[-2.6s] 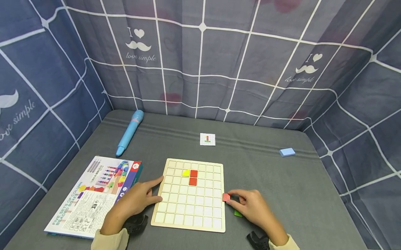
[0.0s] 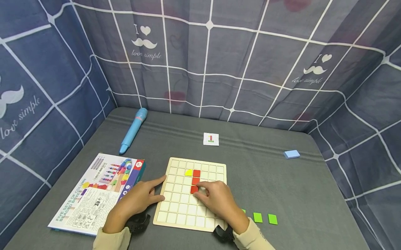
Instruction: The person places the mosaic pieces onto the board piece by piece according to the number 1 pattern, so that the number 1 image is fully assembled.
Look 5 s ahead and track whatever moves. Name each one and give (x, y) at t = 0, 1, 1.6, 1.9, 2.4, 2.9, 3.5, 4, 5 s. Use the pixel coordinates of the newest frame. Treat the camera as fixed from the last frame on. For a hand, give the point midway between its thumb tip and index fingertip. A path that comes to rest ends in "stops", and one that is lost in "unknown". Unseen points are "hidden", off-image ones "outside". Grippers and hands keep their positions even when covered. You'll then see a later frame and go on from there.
green square tile: (244, 211) (244, 211) (244, 211) (244, 211) (244, 211) (242, 213) (241, 212) (231, 208) (208, 204)
right hand: (192, 192) (195, 193) (215, 198) (232, 209) (243, 218) (241, 218) (240, 217) (231, 213) (207, 208)

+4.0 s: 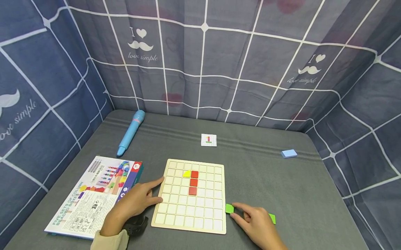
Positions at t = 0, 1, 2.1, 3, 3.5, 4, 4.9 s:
green square tile: (229, 208) (206, 205) (186, 202) (182, 199) stops
right hand: (229, 214) (206, 209) (185, 206) (181, 202) (185, 204) (207, 213) (253, 223)

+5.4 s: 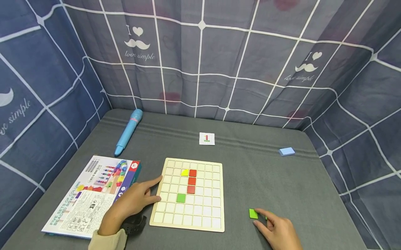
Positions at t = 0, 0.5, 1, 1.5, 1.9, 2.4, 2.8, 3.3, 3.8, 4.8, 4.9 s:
green square tile: (253, 214) (252, 212) (243, 212) (230, 209) (228, 204) (221, 204) (213, 205) (205, 203) (197, 201) (190, 199) (190, 199)
right hand: (253, 220) (251, 217) (242, 216) (230, 213) (226, 208) (220, 208) (213, 209) (203, 208) (196, 205) (188, 205) (188, 205)

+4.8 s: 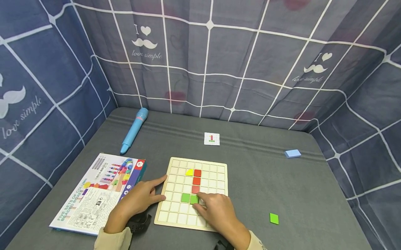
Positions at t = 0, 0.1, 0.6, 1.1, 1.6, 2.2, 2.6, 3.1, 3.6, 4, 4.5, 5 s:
green square tile: (274, 219) (274, 219) (274, 219) (274, 219) (274, 219) (274, 219) (274, 219) (274, 219) (274, 219) (275, 218) (271, 218) (262, 215)
right hand: (193, 205) (193, 205) (193, 203) (194, 201) (195, 202) (211, 207) (233, 214) (264, 223) (280, 226) (278, 225) (273, 224) (264, 221)

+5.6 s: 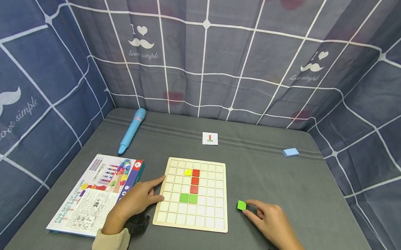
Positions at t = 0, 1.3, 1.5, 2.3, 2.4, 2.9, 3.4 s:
green square tile: (242, 206) (219, 203) (217, 202) (211, 200) (210, 201) (204, 200) (201, 199)
right hand: (243, 211) (219, 207) (217, 206) (211, 206) (210, 206) (205, 205) (201, 204)

